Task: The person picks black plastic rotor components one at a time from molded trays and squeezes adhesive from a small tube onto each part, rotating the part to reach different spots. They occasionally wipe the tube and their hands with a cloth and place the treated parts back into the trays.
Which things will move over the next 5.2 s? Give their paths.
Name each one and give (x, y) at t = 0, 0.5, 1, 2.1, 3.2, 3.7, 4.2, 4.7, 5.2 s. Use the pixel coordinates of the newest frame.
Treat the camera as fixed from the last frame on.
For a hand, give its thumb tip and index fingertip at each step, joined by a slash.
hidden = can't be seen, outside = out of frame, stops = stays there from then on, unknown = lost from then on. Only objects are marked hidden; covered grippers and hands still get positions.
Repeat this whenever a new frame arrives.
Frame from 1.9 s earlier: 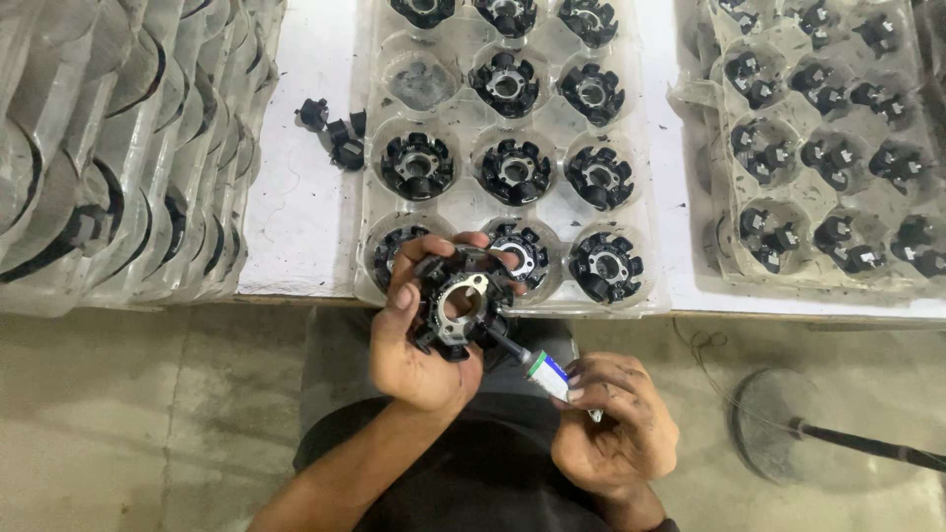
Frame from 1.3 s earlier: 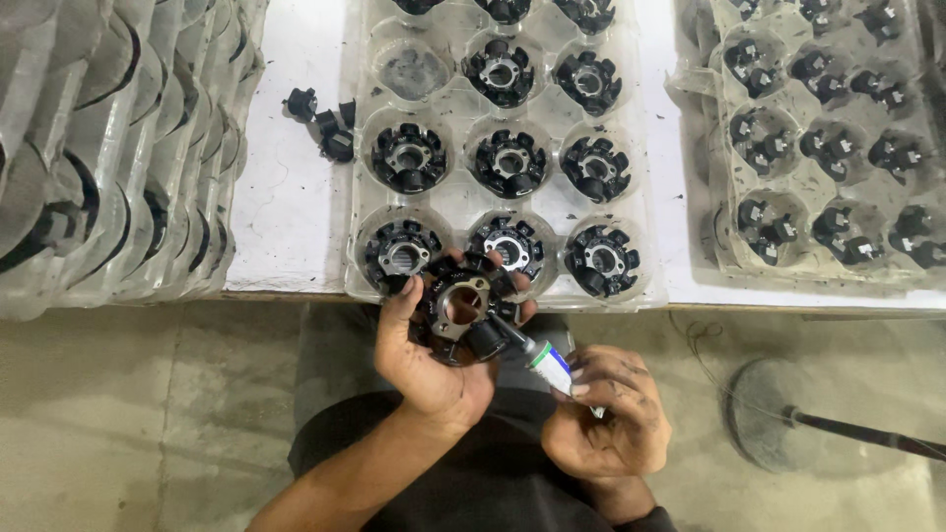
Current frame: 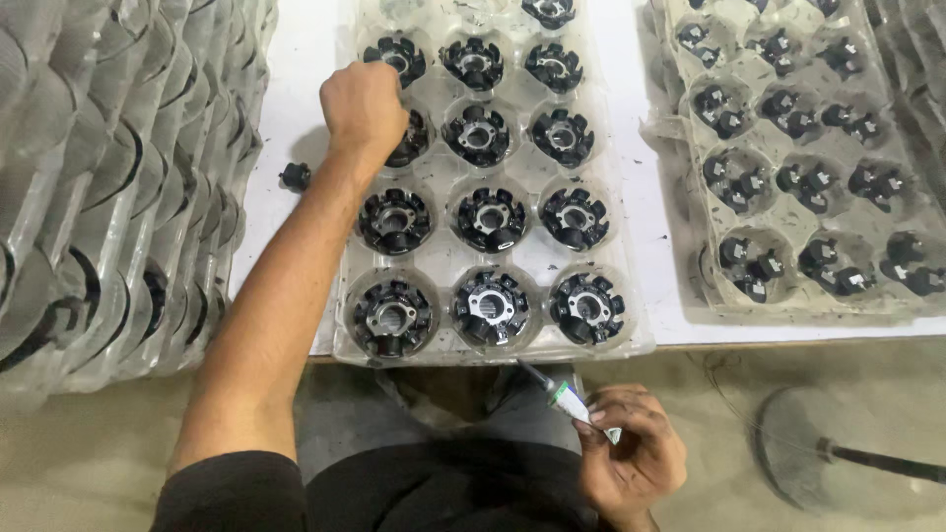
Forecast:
small adhesive tube: (571, 402) (584, 385) (570, 380) (538, 427) (533, 431) (540, 426) (541, 420) (543, 417) (577, 427)
black plastic rotor: (395, 59) (411, 47) (458, 241) (435, 372) (433, 361) (424, 352) (443, 348) (457, 350) (414, 250)
left hand: (386, 106)/(389, 96) (428, 60)/(395, 44) (468, 301)/(431, 233) (409, 362)/(458, 310) (438, 370)/(473, 325) (387, 335)/(438, 298) (401, 325)/(451, 299) (408, 324)/(479, 304) (355, 213)/(414, 201)
right hand: (581, 412)/(606, 414) (593, 398)/(615, 400) (570, 385)/(602, 393) (548, 430)/(578, 443) (559, 433)/(568, 445) (555, 425)/(578, 437) (560, 425)/(576, 439) (565, 422)/(583, 427) (579, 431)/(614, 440)

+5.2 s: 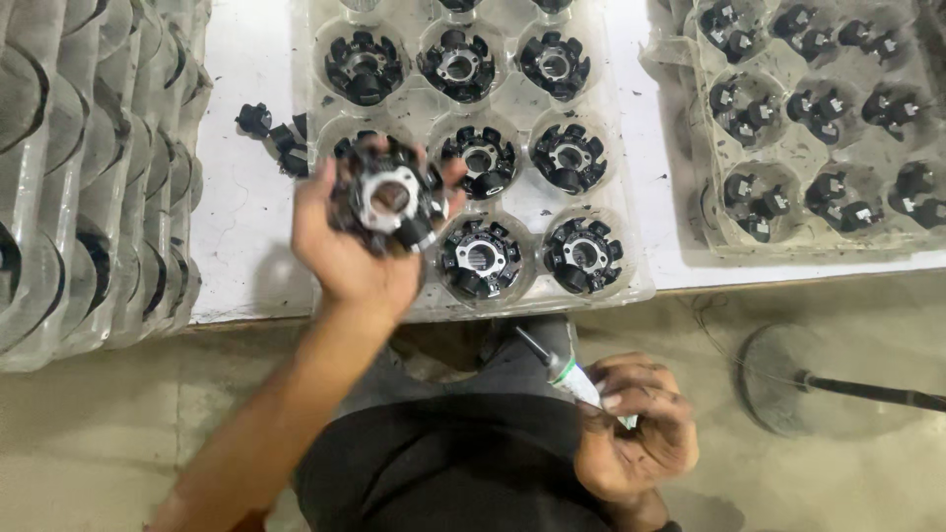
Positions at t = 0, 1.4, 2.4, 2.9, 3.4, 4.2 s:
small adhesive tube: (576, 383) (540, 306) outside hidden hidden hidden
black plastic rotor: (389, 197) outside outside outside hidden hidden
left hand: (318, 156)/(387, 140) outside unknown
right hand: (578, 386)/(616, 394) (549, 318)/(572, 318) outside unknown

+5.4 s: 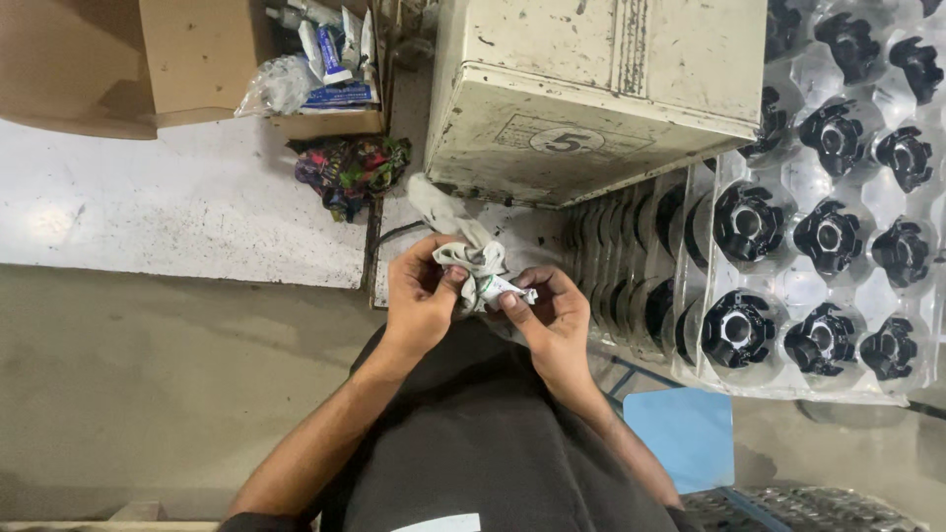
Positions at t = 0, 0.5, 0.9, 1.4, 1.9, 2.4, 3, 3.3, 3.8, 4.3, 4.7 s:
small adhesive tube: (501, 291) (513, 319) (518, 332) (522, 338) (518, 348) (504, 346) (503, 339) (505, 335) (524, 332) (547, 325) (524, 300)
pale grey wiping cloth: (464, 251) (499, 279) (509, 278) (509, 297) (502, 295) (480, 294) (479, 283) (485, 287) (500, 275) (492, 272) (473, 261)
left hand: (468, 261)/(468, 248) (497, 276)/(505, 262) (508, 300)/(519, 285) (506, 306)/(515, 291) (497, 317)/(505, 299) (482, 300)/(481, 292) (477, 292)/(480, 285) (476, 280)/(482, 272) (496, 295)/(499, 282) (485, 320)/(504, 302) (484, 296)/(486, 280)
right hand: (508, 299)/(519, 290) (511, 342)/(513, 328) (509, 348)/(506, 353) (527, 341)/(508, 359) (521, 360)/(519, 373) (510, 366)/(493, 351) (510, 350)/(489, 343) (499, 373)/(518, 364) (533, 365)/(542, 347) (563, 333)/(545, 303) (525, 311)/(534, 288)

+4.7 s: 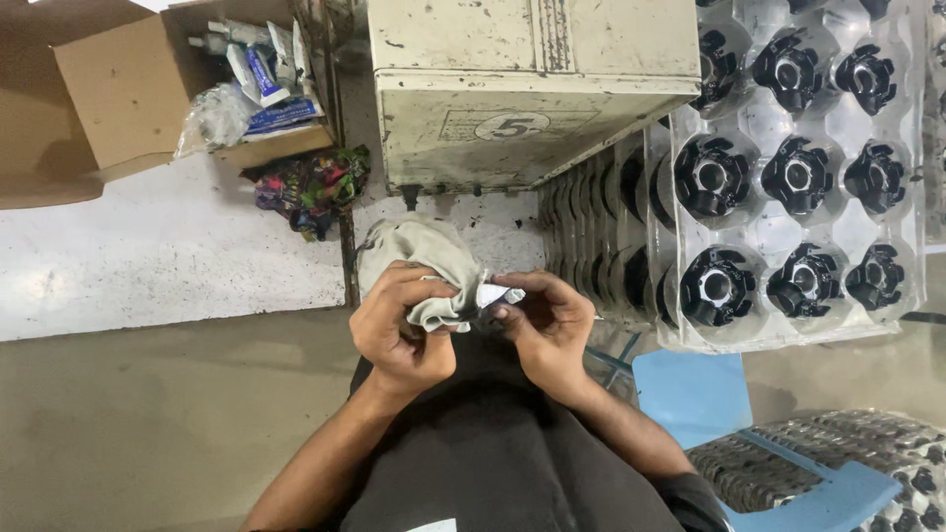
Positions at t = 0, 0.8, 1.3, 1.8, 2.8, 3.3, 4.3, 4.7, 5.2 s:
small adhesive tube: (495, 296) (488, 296) (499, 288) (615, 369) outside outside outside outside outside
pale grey wiping cloth: (430, 269) (441, 274) (448, 274) (487, 210) hidden hidden hidden hidden hidden
left hand: (447, 302)/(444, 287) (445, 279)/(441, 273) (440, 266)/(436, 259) (489, 219)/(466, 172) (841, 285)/(841, 258) outside (926, 198)/(923, 179) (925, 156)/(908, 140) (914, 143)/(895, 130)
right hand: (498, 306)/(503, 281) (514, 299)/(511, 298) (519, 297)/(526, 290) (636, 377)/(632, 359) outside outside outside outside outside

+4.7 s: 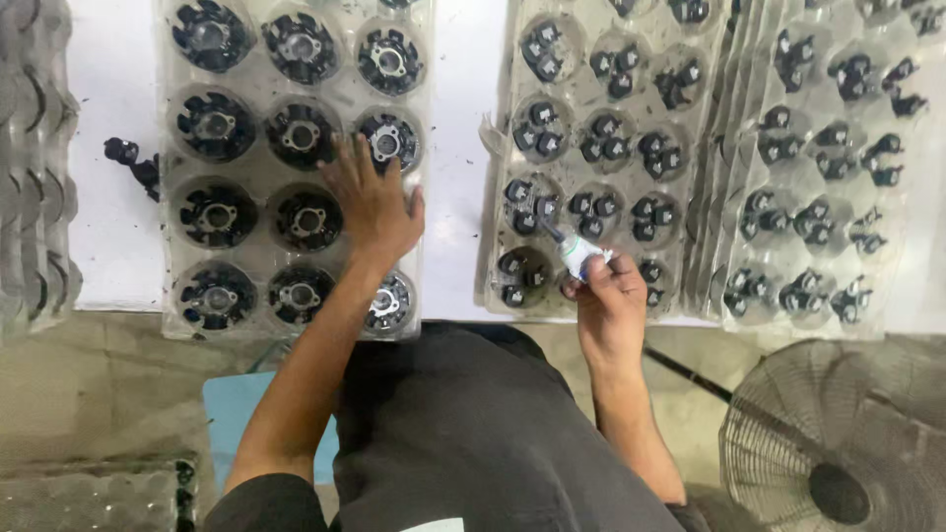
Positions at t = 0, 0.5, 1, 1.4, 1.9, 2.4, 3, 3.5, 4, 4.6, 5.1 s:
small adhesive tube: (581, 256) (577, 223) (550, 214) (553, 222) (572, 299) (561, 316) (566, 308) (564, 306) (578, 308) (567, 291) (580, 252)
black plastic rotor: (301, 134) (301, 134) (303, 131) (367, 206) (416, 284) (468, 318) (465, 274) (455, 269) (457, 258) (462, 250) (295, 127)
left hand: (416, 189)/(396, 160) (404, 165)/(373, 141) (340, 138)/(302, 135) (371, 232)/(333, 191) (363, 350)/(408, 246) (472, 362)/(485, 263) (454, 312)/(477, 239) (434, 300)/(459, 234) (379, 254)/(431, 207) (394, 237)/(457, 199) (248, 91)/(250, 87)
right hand: (601, 262)/(595, 252) (597, 220)/(587, 213) (566, 214)/(562, 205) (568, 224)/(578, 207) (590, 298)/(613, 295) (583, 315)/(602, 319) (586, 308)/(596, 316) (596, 302)/(598, 311) (587, 310)/(613, 318) (594, 291)/(605, 297) (593, 255)/(616, 249)

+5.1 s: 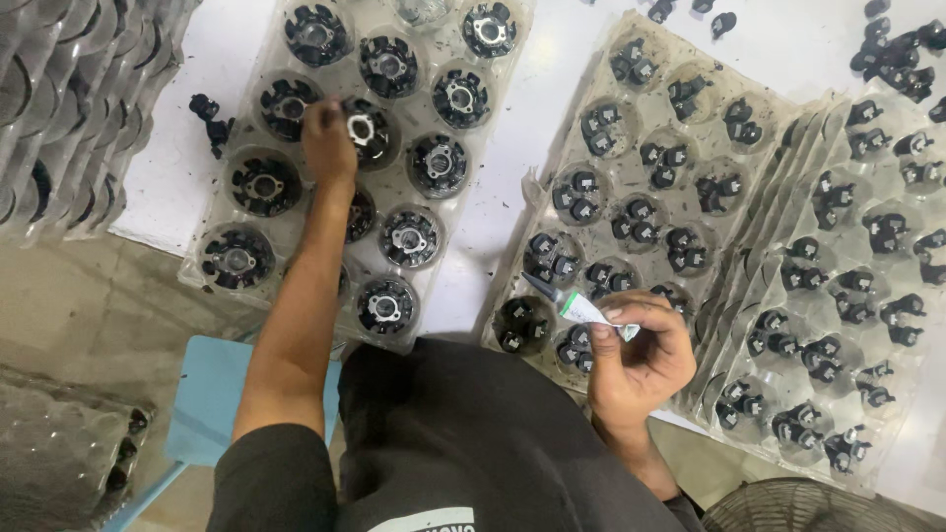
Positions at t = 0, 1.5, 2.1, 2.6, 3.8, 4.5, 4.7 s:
small adhesive tube: (584, 310) (590, 386) (572, 373) (576, 370) (577, 386) (569, 383) (570, 371)
black plastic rotor: (361, 130) (365, 157) stops
black plastic rotor: (438, 164) (467, 259) (495, 296) (499, 290) (505, 346) (491, 316) (472, 286)
left hand: (332, 88)/(335, 85) (410, 250)/(473, 201) (454, 274)/(517, 246) (454, 266)/(519, 241) (494, 378)/(541, 295) (452, 327)/(508, 265) (402, 277)/(466, 231)
right hand: (596, 316)/(619, 317) (578, 396)/(608, 417) (572, 381)/(594, 406) (579, 381)/(603, 399) (587, 387)/(610, 412) (591, 391)/(604, 407) (587, 381)/(607, 398)

